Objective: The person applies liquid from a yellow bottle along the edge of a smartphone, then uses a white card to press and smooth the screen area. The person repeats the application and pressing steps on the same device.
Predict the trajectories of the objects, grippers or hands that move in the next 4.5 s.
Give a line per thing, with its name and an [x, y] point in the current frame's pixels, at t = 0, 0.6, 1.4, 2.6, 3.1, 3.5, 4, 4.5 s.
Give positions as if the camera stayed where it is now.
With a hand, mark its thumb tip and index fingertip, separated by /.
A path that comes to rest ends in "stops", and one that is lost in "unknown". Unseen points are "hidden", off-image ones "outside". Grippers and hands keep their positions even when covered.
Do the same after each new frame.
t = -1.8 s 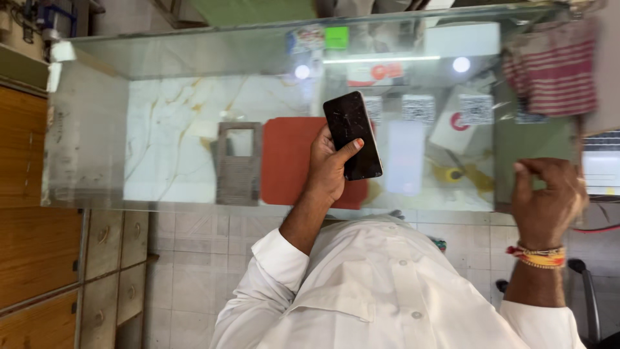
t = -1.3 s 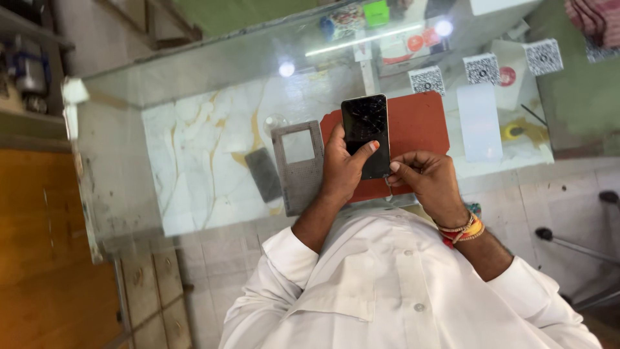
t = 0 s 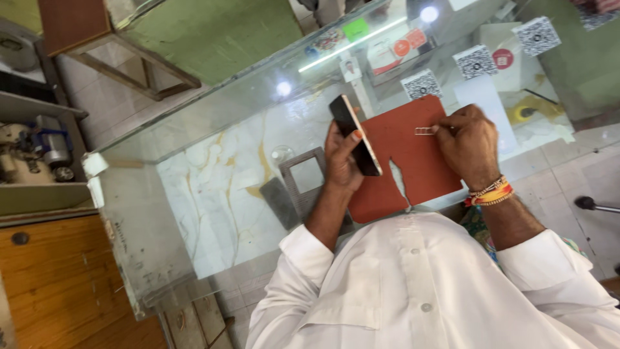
smartphone with cracked screen: [356, 135] [370, 137] [375, 138] [377, 136] [380, 136] [389, 145] [391, 152] [389, 156]
left hand: [360, 133]/[354, 111] [382, 136]/[368, 119] [391, 138]/[374, 122] [391, 128]/[378, 118] [394, 130]/[381, 118] [403, 141]/[388, 128] [410, 160]/[392, 129] [407, 163]/[392, 130]
right hand: [435, 125]/[440, 121] [402, 165]/[396, 163] [407, 166]/[403, 168] [405, 164]/[403, 168] [405, 160]/[405, 161] [412, 144]/[411, 155] [417, 143]/[411, 142] [414, 145]/[410, 127]

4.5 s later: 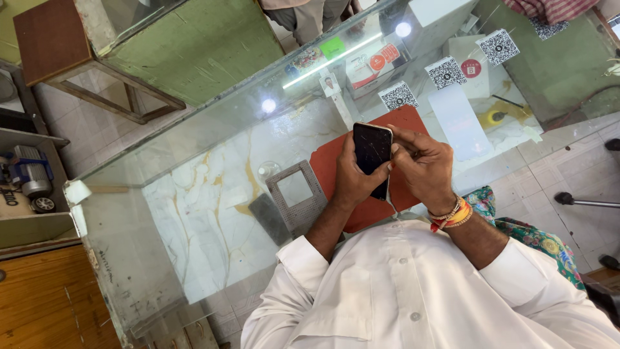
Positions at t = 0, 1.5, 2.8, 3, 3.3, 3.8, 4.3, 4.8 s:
smartphone with cracked screen: [373, 158] [332, 171] [358, 171] [360, 176] [367, 174] stops
white card with black and red printed back: [459, 122] [465, 123] [385, 175] [378, 177] [392, 168] [408, 152] [413, 145] [406, 186]
left hand: [391, 164]/[374, 133] [308, 148]/[309, 137] [336, 137]/[336, 150] [339, 137]/[340, 150] [345, 138]/[345, 149] [347, 138]/[348, 149] [349, 136]/[349, 147] [358, 137]/[353, 153]
right hand: [395, 147]/[391, 129] [476, 155]/[491, 136] [376, 170]/[387, 159] [378, 170]/[391, 162] [385, 165]/[398, 160] [386, 161]/[388, 153] [386, 159]/[390, 152] [388, 169]/[392, 160]

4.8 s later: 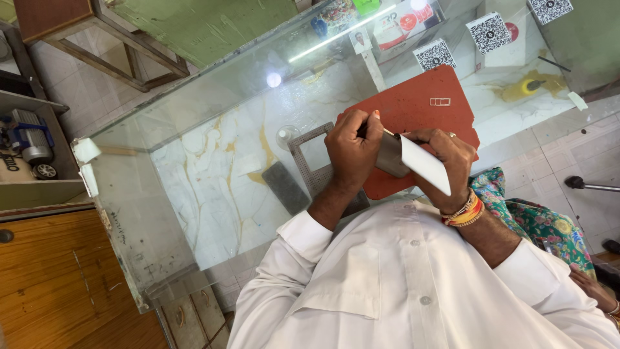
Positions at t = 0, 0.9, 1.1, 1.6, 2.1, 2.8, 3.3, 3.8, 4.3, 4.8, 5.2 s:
smartphone with cracked screen: [387, 151] [391, 156] [392, 157] [391, 161] [398, 164] [395, 158] [394, 162] [397, 163] [402, 162] [407, 162] [413, 161]
white card with black and red printed back: [425, 165] [449, 120] [457, 105] [460, 118] [463, 128] [457, 137] [463, 119] [474, 148] [460, 177] [447, 193] [456, 191]
left hand: [376, 112]/[370, 129] [380, 115]/[374, 128] [380, 121]/[378, 131] [377, 124]/[374, 136] [394, 128]/[384, 142] [392, 123]/[389, 122] [385, 131]/[381, 138] [398, 142]/[393, 145] [409, 146]/[401, 147] [422, 150]/[407, 154] [421, 147]/[411, 150]
right hand: [406, 146]/[411, 137] [395, 135]/[403, 123] [399, 140]/[406, 126] [403, 151]/[414, 134] [408, 155]/[416, 137] [407, 146]/[412, 140] [404, 148]/[417, 142] [413, 155]/[418, 150] [423, 164]/[424, 149] [428, 174]/[430, 154] [438, 167]/[435, 151]

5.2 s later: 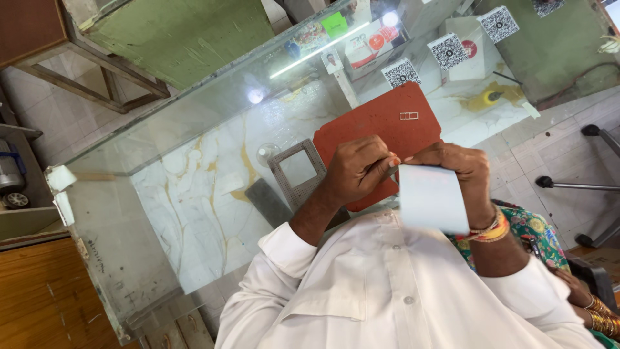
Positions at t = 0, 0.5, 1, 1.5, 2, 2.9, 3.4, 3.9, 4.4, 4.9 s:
smartphone with cracked screen: [390, 173] [382, 169] [377, 170] [383, 175] [380, 173] [390, 173] [395, 174] [401, 174] [381, 170] [369, 175]
white card with black and red printed back: [432, 199] [449, 172] [443, 178] [450, 197] [424, 172] [452, 188] [425, 193] [416, 175] [443, 174] [426, 196]
left hand: [397, 160]/[388, 163] [385, 153]/[380, 157] [379, 155]/[373, 156] [387, 160]/[379, 161] [382, 157]/[375, 158] [396, 164]/[388, 165] [402, 166]/[391, 168] [405, 161]/[395, 167] [380, 149]/[372, 156] [362, 155]/[358, 162]
right hand: [414, 177]/[410, 162] [398, 170]/[404, 164] [388, 169]/[392, 163] [391, 173]/[395, 167] [389, 171]/[392, 166] [399, 170]/[404, 165] [406, 183]/[410, 171] [418, 170]/[416, 167] [396, 170]/[398, 163] [385, 179]/[387, 168]

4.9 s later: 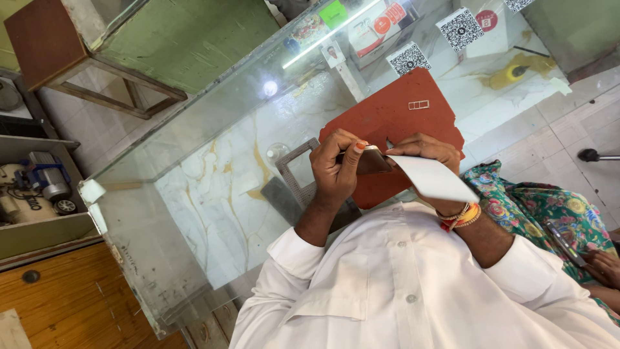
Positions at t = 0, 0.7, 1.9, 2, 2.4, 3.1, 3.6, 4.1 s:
smartphone with cracked screen: [371, 160] [370, 166] [376, 167] [375, 167] [381, 169] [389, 169] [389, 161] [398, 161]
white card with black and red printed back: [433, 178] [432, 155] [443, 155] [442, 155] [438, 168] [430, 184] [429, 168] [448, 151]
left hand: [362, 141]/[360, 148] [364, 150]/[358, 155] [373, 149]/[369, 152] [373, 149]/[370, 153] [382, 155]/[373, 158] [397, 153]/[385, 159] [395, 143]/[394, 141] [385, 144]/[416, 150]
right hand: [390, 163]/[390, 152] [381, 168]/[388, 159] [392, 163]/[396, 154] [392, 163]/[395, 155] [394, 163]/[397, 157] [407, 175]/[408, 159] [416, 162]/[411, 145] [429, 157]/[431, 148]

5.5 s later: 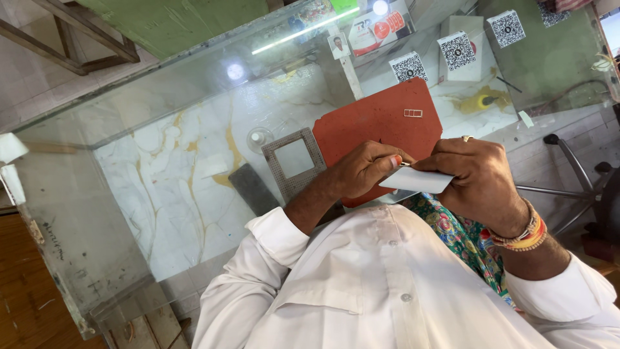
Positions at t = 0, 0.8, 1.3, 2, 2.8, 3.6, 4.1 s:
smartphone with cracked screen: [399, 165] [386, 169] [383, 174] [375, 173] [349, 154] [352, 169] [341, 172]
white card with black and red printed back: [417, 180] [429, 177] [406, 212] [407, 219] [388, 195] [408, 190] [355, 218]
left hand: [400, 158]/[415, 169] [381, 152]/[407, 161] [375, 159]/[396, 167] [384, 184]/[383, 177] [362, 162]/[356, 155] [358, 174]/[351, 171] [347, 179]/[340, 174]
right hand: [436, 179]/[416, 164] [417, 171]/[412, 159] [404, 186]/[408, 178] [394, 190]/[400, 178] [369, 172]/[377, 159] [382, 181]/[390, 168] [374, 183]/[386, 189]

